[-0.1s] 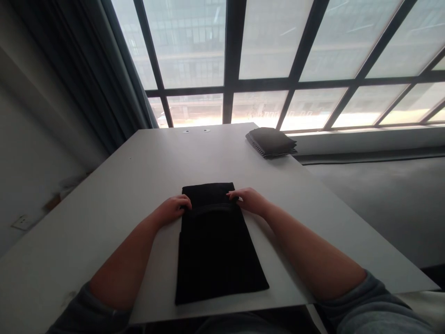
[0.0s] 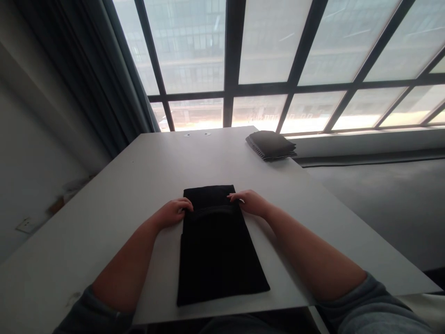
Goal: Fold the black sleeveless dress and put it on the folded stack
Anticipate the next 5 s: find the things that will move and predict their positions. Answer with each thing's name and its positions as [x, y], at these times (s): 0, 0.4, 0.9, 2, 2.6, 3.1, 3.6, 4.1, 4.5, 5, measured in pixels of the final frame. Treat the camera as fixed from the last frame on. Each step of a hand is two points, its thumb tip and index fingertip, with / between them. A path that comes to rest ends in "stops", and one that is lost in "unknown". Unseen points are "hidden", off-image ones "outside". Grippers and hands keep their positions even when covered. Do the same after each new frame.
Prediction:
black sleeveless dress: [216, 234] [216, 236] [215, 235] [214, 215] [212, 206] [213, 208] [213, 216] [213, 216] [213, 216] [213, 222]
left hand: [183, 213]/[193, 214] [209, 204]/[208, 192] [204, 216]/[207, 203] [181, 229]/[185, 228] [194, 193]/[194, 188] [203, 193]/[204, 189] [206, 196]/[204, 197] [205, 196]/[207, 194] [206, 196]/[207, 196] [209, 196]/[204, 200]
right hand: [243, 204]/[229, 204] [218, 201]/[218, 188] [223, 211]/[218, 197] [245, 222]/[242, 222] [226, 189]/[228, 182] [219, 193]/[220, 187] [218, 195]/[217, 193] [218, 194]/[218, 193] [218, 194]/[218, 193] [216, 192]/[215, 193]

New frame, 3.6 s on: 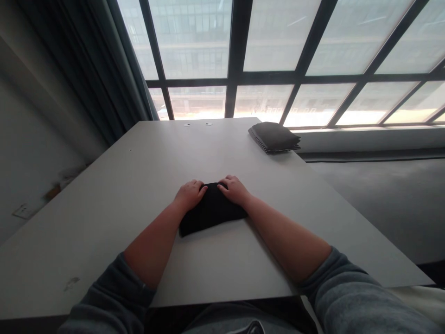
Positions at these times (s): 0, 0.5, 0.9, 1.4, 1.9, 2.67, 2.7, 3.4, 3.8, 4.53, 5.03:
right hand: [218, 186]/[218, 185] [218, 185]/[218, 185] [218, 185]/[218, 185] [217, 183]/[215, 184] [219, 179]/[221, 179] [222, 196]/[214, 187] [222, 197]/[214, 189] [223, 195]/[216, 188] [224, 199]/[216, 191] [221, 196]/[215, 191] [221, 195]/[215, 191]

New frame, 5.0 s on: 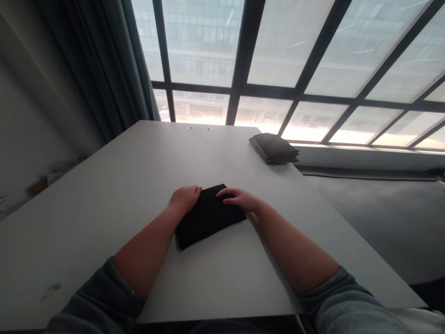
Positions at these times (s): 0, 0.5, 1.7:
black sleeveless dress: [211, 215] [223, 203] [278, 141]
left hand: [200, 188]/[197, 194] [190, 185]/[189, 190] [192, 186]/[189, 192]
right hand: [222, 202]/[216, 197] [237, 187]/[227, 183] [284, 150]/[286, 148]

